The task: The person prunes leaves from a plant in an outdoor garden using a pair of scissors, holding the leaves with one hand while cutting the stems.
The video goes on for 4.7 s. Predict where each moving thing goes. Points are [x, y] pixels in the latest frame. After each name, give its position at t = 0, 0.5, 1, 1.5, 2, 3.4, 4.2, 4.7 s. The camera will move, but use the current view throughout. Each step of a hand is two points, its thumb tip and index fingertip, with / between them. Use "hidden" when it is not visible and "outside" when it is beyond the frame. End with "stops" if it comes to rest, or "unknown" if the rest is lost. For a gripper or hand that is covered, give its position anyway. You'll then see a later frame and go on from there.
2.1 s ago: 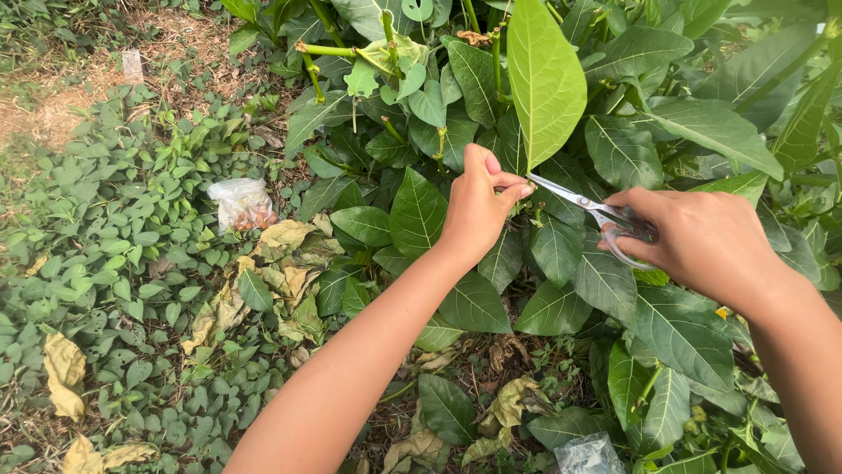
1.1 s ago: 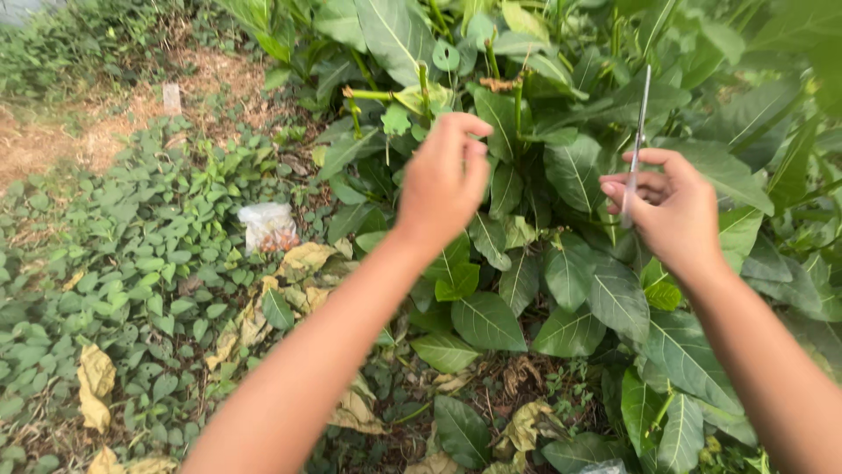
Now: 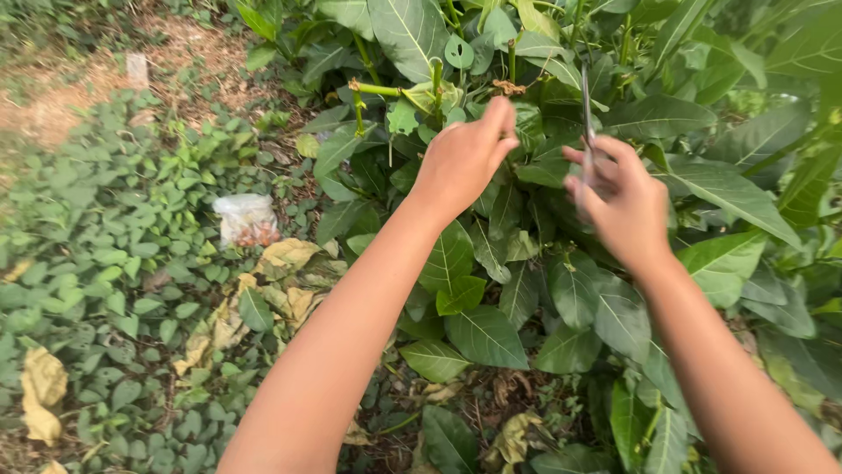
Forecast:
metal scissors: [588, 137] [574, 220] [557, 208] [550, 206] [534, 204] [558, 220] [546, 215] [544, 214]
green stem with side shoots: hidden [445, 177] [445, 184] [460, 188] [475, 193] [466, 191] stops
left hand: [512, 145]/[500, 124] [425, 174]/[411, 166] [423, 185]/[417, 176] [512, 194]/[493, 158] [463, 171]/[450, 165] [445, 191]/[436, 182] stops
right hand: [574, 184]/[591, 144] [589, 242]/[585, 211] [568, 227]/[568, 199] [558, 223]/[559, 196] [546, 223]/[546, 196] [560, 251]/[568, 225] [543, 242]/[549, 217] [544, 241]/[552, 221]

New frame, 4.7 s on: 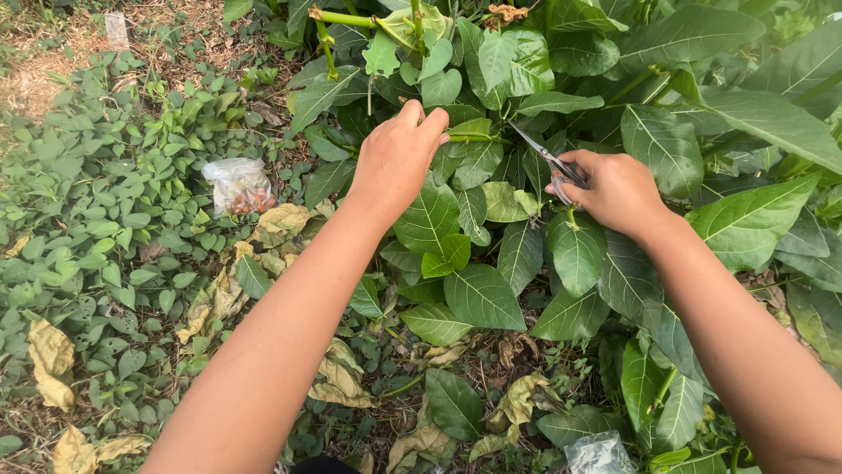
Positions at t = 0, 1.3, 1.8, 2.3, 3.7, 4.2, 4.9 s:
metal scissors: [553, 161] [551, 151] [549, 152] [552, 132] [556, 130] [682, 125] [837, 127]
left hand: [446, 139]/[433, 129] [446, 142]/[432, 132] [446, 143]/[432, 133] [431, 158]/[449, 139] [428, 157]/[439, 143] [465, 153]/[490, 109] [580, 178]/[605, 129]
right hand: [553, 190]/[562, 169] [561, 176]/[567, 146] [559, 177]/[567, 153] [563, 166]/[576, 137] [572, 153]/[576, 128] [682, 155]/[683, 117] [760, 142]/[833, 111]

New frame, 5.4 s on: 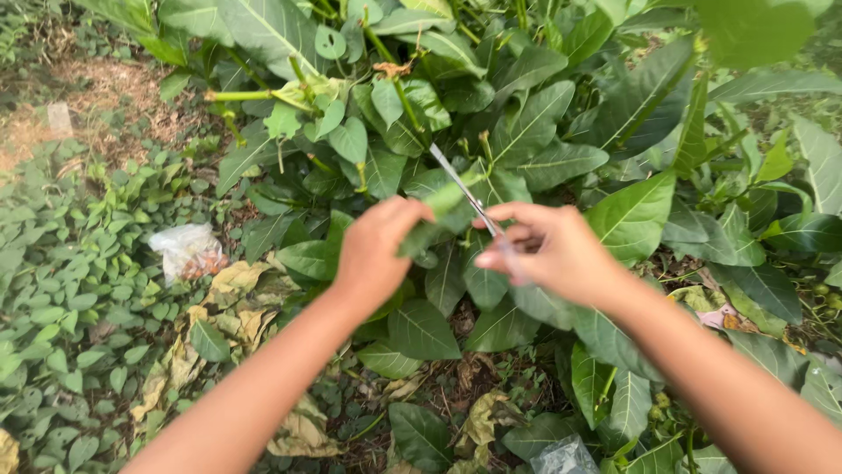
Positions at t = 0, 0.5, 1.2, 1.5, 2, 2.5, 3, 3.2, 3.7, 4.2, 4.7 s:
metal scissors: [487, 221] [544, 219] [537, 210] [539, 215] [522, 206] [511, 211] [509, 212] [506, 218] [488, 242] [484, 244] [515, 230]
slender green leaf: [445, 200] [422, 185] [417, 188] [410, 184] [418, 200] [401, 196] [399, 197] [388, 220] hidden hidden hidden
thin green stem: hidden [441, 154] [441, 154] [441, 154] [441, 154] [441, 154] [441, 154] [441, 154] [415, 200] stops
left hand: [421, 234]/[429, 217] [408, 209]/[395, 204] [400, 215]/[395, 206] [396, 209]/[389, 199] [391, 229]/[387, 226] [371, 219]/[367, 216] [373, 228]/[366, 219] [390, 237]/[365, 202] [413, 196]/[401, 183] [400, 208]/[386, 197] [404, 209]/[387, 204]
right hand: [491, 256]/[486, 224] [547, 223]/[535, 236] [543, 208]/[530, 229] [548, 213]/[532, 227] [533, 208]/[521, 223] [523, 216]/[509, 226] [517, 223]/[509, 227] [513, 236]/[505, 236] [497, 267]/[493, 259] [491, 272]/[491, 264] [517, 261]/[514, 242]

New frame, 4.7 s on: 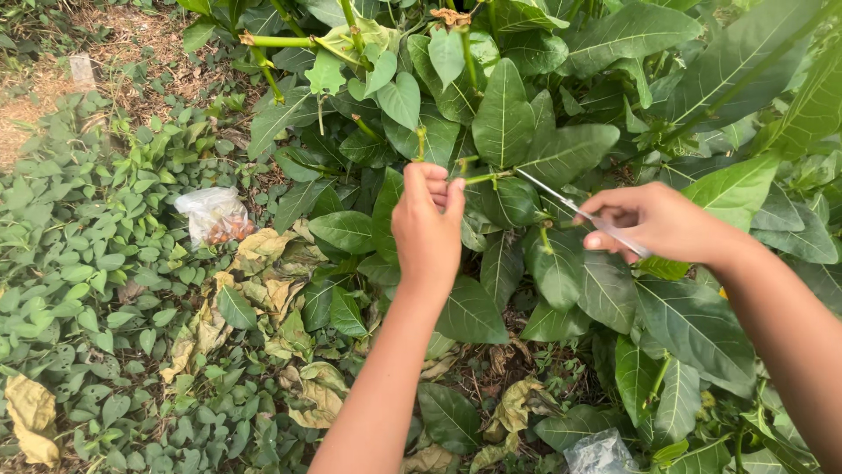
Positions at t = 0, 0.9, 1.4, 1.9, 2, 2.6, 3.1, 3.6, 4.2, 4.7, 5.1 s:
metal scissors: [579, 212] [582, 206] [582, 208] [603, 223] [597, 220] [593, 218] [583, 217] [602, 182] [603, 177] [550, 234] [557, 248]
thin green stem: [483, 178] [524, 208] [521, 203] [505, 189] [504, 189] [505, 190] [506, 190] [506, 189] hidden hidden hidden
thick green stem: hidden hidden hidden hidden hidden hidden hidden hidden hidden [434, 200] [466, 211]
left hand: [460, 183]/[441, 176] [524, 220]/[509, 220] [516, 214]/[500, 213] [493, 196]/[475, 192] [494, 196]/[474, 193] [495, 197]/[476, 194] [495, 197]/[476, 195] [496, 196]/[481, 189] [528, 245]/[528, 206] [419, 207]/[419, 196] [474, 227]/[464, 200]
right hand: [581, 246]/[574, 226] [588, 246]/[599, 209] [583, 250]/[600, 209] [587, 261]/[613, 229] [582, 258]/[606, 226] [578, 253]/[600, 214] [574, 253]/[594, 218] [595, 217]/[601, 200] [576, 233]/[578, 204] [554, 258]/[554, 245] [575, 248]/[549, 228]

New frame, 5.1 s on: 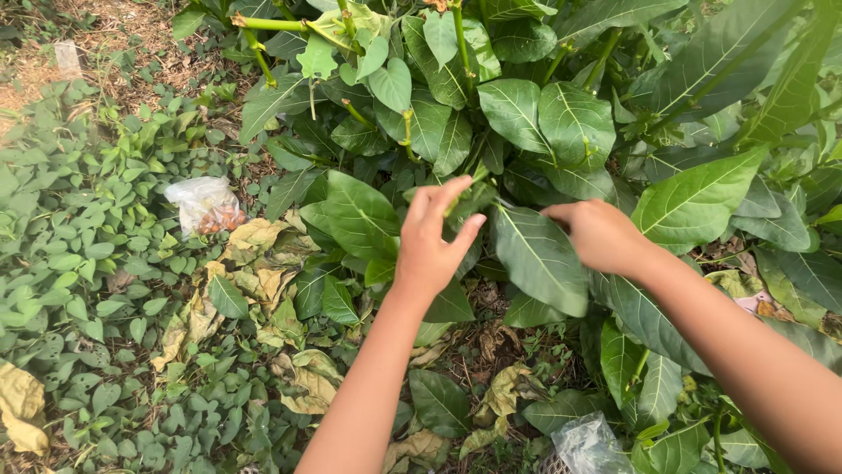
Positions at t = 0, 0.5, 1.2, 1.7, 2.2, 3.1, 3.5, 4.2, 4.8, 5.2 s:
metal scissors: [546, 237] [553, 252] [482, 196] [482, 196] [485, 196] [492, 200] [516, 211] [503, 216] [584, 240] [500, 186]
thick green stem: [458, 200] [429, 199] [434, 202] [438, 203] [437, 203] [438, 204] [429, 197] [428, 194] [453, 193] [450, 185]
left hand: [465, 216]/[455, 189] [427, 195]/[425, 190] [420, 197]/[418, 199] [423, 199]/[421, 201] [423, 197]/[422, 196] [426, 203]/[423, 201] [418, 196]/[414, 191] [410, 190]/[410, 184] [434, 186]/[424, 187] [433, 179]/[426, 183]
right hand: [564, 237]/[539, 218] [526, 249]/[517, 252] [512, 245]/[499, 247] [513, 236]/[500, 241] [510, 246]/[499, 243] [504, 230]/[494, 225] [516, 225]/[507, 230] [517, 252]/[507, 229] [582, 244]/[562, 217] [586, 229]/[566, 199]

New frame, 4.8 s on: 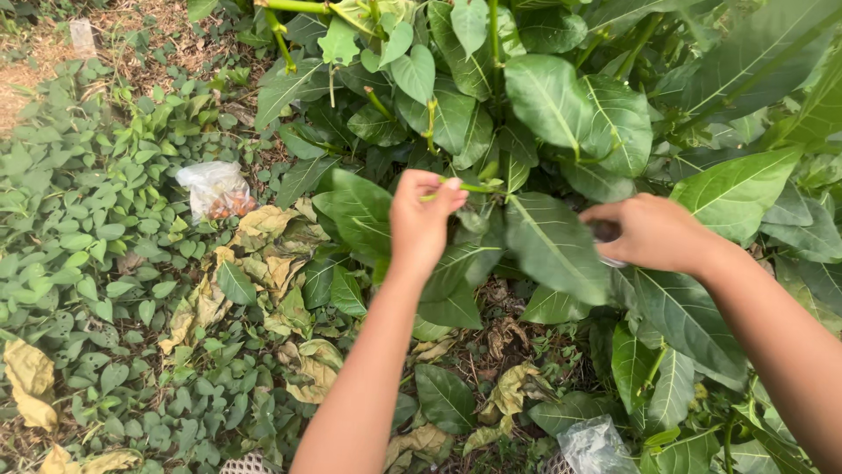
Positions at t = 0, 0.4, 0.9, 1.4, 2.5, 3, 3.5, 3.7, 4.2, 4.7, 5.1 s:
metal scissors: [603, 242] [518, 183] [545, 214] [572, 246] [572, 217] [526, 216] [526, 214] [528, 216] [535, 217] [562, 192] [605, 168]
broad dark green leaf: [555, 246] [555, 246] [555, 246] [567, 206] [525, 251] stops
thick green stem: [471, 188] [470, 180] [469, 180] [468, 180] [458, 182] [442, 188] [443, 189] [444, 190] [445, 189] [523, 196] [534, 184]
left hand: [451, 180]/[441, 180] [451, 173]/[443, 176] [450, 174]/[441, 176] [449, 175]/[441, 178] [435, 173]/[428, 177] [411, 185]/[411, 194] [414, 186]/[416, 194] [414, 187]/[416, 195] [414, 186]/[415, 194] [524, 214]/[511, 201] [441, 187]/[448, 180]
right hand: [600, 246]/[581, 217] [605, 231]/[586, 200] [592, 236]/[588, 216] [565, 245]/[570, 224] [581, 253]/[585, 218] [530, 241]/[539, 209] [528, 240]/[537, 210] [532, 242]/[540, 210] [529, 247]/[544, 217] [548, 214]/[555, 177] [569, 195]/[590, 164]

